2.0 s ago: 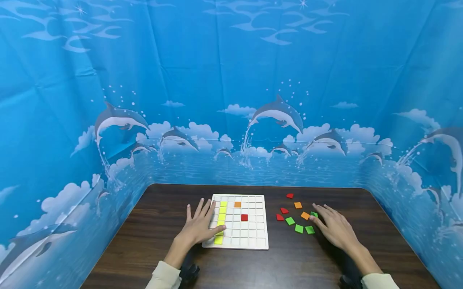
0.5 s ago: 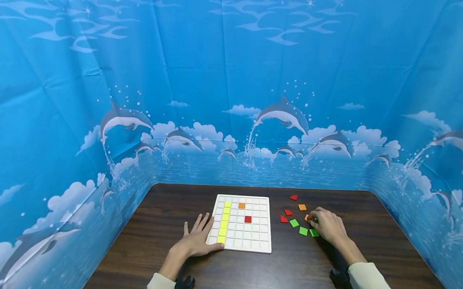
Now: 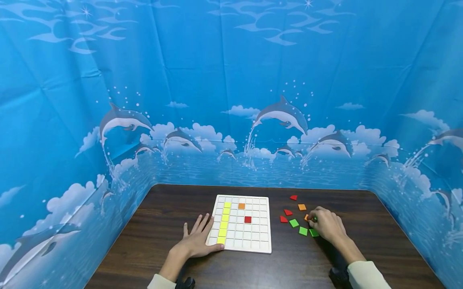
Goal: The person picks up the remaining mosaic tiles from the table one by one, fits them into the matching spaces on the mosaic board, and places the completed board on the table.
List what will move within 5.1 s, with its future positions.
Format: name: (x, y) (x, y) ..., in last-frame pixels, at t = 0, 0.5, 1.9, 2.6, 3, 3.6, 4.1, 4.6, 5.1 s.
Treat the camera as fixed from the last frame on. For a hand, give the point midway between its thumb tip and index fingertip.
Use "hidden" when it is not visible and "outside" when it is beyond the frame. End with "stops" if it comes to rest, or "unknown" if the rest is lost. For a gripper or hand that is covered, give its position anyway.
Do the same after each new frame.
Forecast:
orange square tile: (307, 218) (301, 213) (270, 206) (259, 206) (254, 204) (251, 201) (247, 204) stops
right hand: (304, 222) (298, 217) (266, 211) (255, 211) (250, 208) (247, 206) (242, 207) (243, 211) (244, 211)

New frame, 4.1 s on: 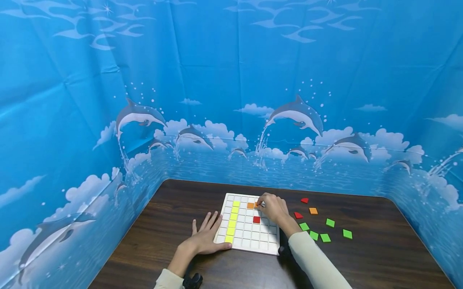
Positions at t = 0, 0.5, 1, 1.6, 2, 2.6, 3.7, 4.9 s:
right hand: (252, 207) (252, 211) (253, 211) (258, 212) (267, 212) (283, 210) (293, 219) (293, 219)

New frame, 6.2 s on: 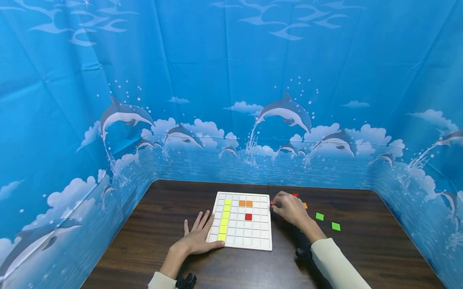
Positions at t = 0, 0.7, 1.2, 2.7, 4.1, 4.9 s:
red quarter-circle tile: (273, 203) (261, 201) (257, 200) (254, 203) stops
right hand: (267, 207) (255, 205) (252, 205) (250, 208) (263, 211) (290, 210)

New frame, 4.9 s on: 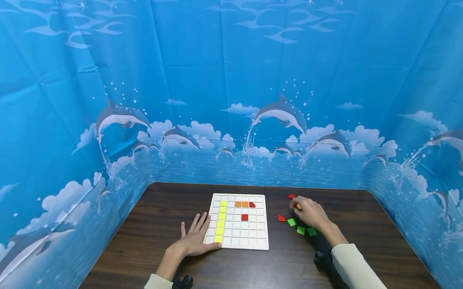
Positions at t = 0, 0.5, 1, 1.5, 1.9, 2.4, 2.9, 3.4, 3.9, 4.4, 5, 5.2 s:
orange square tile: (299, 206) (298, 206) (299, 209) (299, 209) (298, 209) (298, 209) (294, 207) (286, 206) (277, 204) (268, 204) (258, 206) (257, 207)
right hand: (287, 210) (296, 209) (295, 213) (295, 213) (295, 214) (295, 214) (290, 212) (283, 211) (273, 209) (263, 208) (254, 211) (252, 211)

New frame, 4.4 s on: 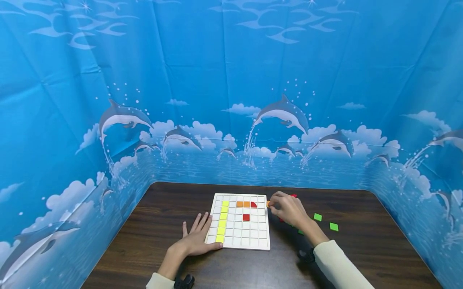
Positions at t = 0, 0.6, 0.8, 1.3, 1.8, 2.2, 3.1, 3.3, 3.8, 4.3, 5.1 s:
orange square tile: (269, 204) (260, 206) (258, 207) (254, 210) stops
right hand: (265, 208) (255, 211) (254, 211) (250, 214) (249, 214) (248, 216) (251, 218) (253, 218) (264, 216) (276, 214) (278, 221)

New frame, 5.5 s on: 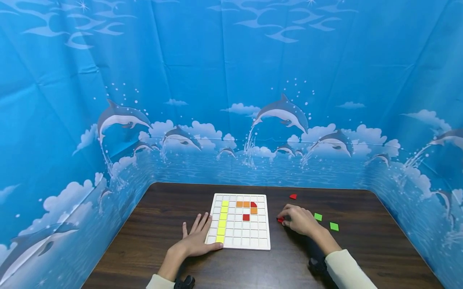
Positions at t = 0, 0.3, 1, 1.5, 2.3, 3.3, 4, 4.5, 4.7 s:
red quarter-circle tile: (280, 220) (281, 220) (281, 222) (280, 222) (269, 218) (255, 217) stops
right hand: (276, 222) (275, 224) (275, 224) (276, 224) (265, 221) (250, 221) stops

